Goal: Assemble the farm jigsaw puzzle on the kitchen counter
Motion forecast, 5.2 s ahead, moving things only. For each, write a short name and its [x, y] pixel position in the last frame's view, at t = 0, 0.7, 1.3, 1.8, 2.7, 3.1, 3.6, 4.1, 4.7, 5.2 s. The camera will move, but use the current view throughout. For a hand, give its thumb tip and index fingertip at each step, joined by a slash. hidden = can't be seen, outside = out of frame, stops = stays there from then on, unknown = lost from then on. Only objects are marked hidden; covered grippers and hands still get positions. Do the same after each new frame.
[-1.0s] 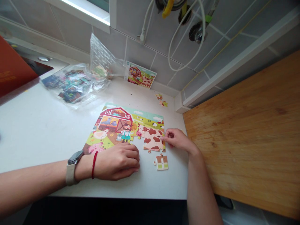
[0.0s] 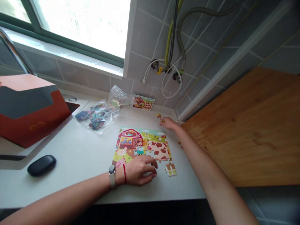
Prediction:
fence and grass puzzle piece: [159, 116] [157, 126] [154, 138] [151, 141] [149, 151] [149, 164] [152, 165] [155, 168] stops
fence corner puzzle piece: [171, 169] [171, 169] [171, 169] [171, 169] [171, 169] [171, 169] [171, 169] [172, 169] [171, 171] [166, 173]
left hand: [154, 176]/[155, 177] [131, 132]/[142, 135] [138, 133]/[143, 138] [142, 147]/[149, 136] [142, 148]/[148, 151] [147, 156]/[152, 153] [147, 163]/[153, 151] [148, 162]/[153, 152] [150, 155]/[153, 156] [150, 170]/[155, 167]

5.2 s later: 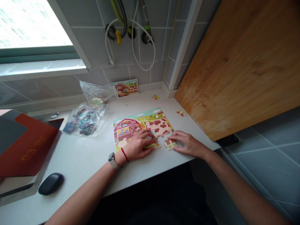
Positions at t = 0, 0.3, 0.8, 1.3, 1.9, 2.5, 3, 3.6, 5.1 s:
fence corner puzzle piece: [171, 144] [164, 141] [164, 141] [165, 141] [171, 138] stops
brown and white fence puzzle piece: [181, 113] [181, 113] [181, 113] [181, 113] [181, 113] [181, 113] [181, 113] [180, 113] [160, 143]
right hand: [173, 146]/[167, 139] [168, 144]/[163, 142] [167, 144]/[163, 143] [167, 144]/[164, 138] [176, 141]/[172, 138] [176, 140]/[169, 137] [173, 142]/[169, 140] [180, 115]/[177, 110] [168, 145]/[165, 141]

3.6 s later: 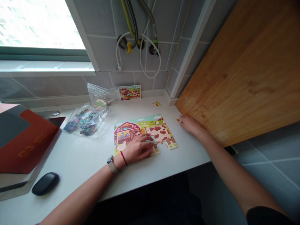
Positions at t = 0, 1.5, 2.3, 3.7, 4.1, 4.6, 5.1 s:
brown and white fence puzzle piece: [180, 121] [162, 148] [163, 147] stops
yellow-green puzzle piece: [157, 104] [157, 104] [157, 104] [158, 104] [146, 132] [146, 131] [152, 150]
left hand: [152, 150]/[156, 146] [153, 156]/[156, 152] [154, 157]/[157, 151] [124, 123]/[126, 125] [141, 137]/[141, 132] [143, 137]/[145, 136] [143, 142]/[149, 135]
right hand: [180, 123]/[177, 118] [167, 152]/[164, 148] [165, 151]/[161, 150] [159, 108]/[158, 101] [152, 136]/[145, 129] [152, 134]/[145, 124] [149, 133]/[149, 132]

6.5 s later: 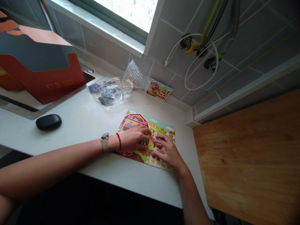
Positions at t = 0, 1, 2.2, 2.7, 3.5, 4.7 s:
yellow-green puzzle piece: [153, 149] [153, 148] [155, 158] stops
left hand: [147, 150]/[147, 145] [146, 147]/[146, 146] [151, 158]/[156, 139] [151, 155]/[155, 136] [152, 156]/[155, 141] [145, 122]/[140, 123]
right hand: [152, 152]/[152, 142] [155, 146]/[154, 144] [158, 153]/[161, 140] [158, 151]/[167, 140] [162, 147]/[163, 139] [123, 94]/[125, 99]

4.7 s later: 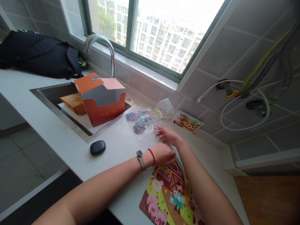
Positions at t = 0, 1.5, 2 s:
clear plastic bag: [143, 122] [177, 123] [175, 124]
pile of blue and purple puzzle pieces: [140, 122] [171, 132] [168, 130]
left hand: [174, 159]/[169, 159] [158, 121]/[171, 127] [160, 122]/[167, 126]
right hand: [155, 125]/[154, 130] [189, 109]/[189, 112] [197, 118]/[187, 116]

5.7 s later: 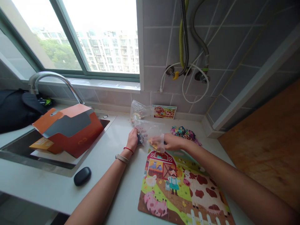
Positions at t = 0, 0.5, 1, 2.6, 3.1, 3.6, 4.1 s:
clear plastic bag: [151, 135] [154, 133] [150, 123] [143, 118] [139, 120] [128, 134] [133, 139]
pile of blue and purple puzzle pieces: [185, 134] [185, 134] [176, 136] [179, 136] stops
left hand: [137, 126]/[142, 129] [137, 125]/[142, 127] [130, 121]/[138, 124] [123, 121]/[134, 122] [119, 123]/[130, 123] [110, 132]/[104, 127] outside/[169, 184]
right hand: [159, 150]/[150, 143] [158, 143]/[154, 142] [170, 132]/[168, 130] [184, 138]/[186, 140] [203, 146]/[203, 147] [207, 146]/[203, 147] [189, 163]/[188, 154]

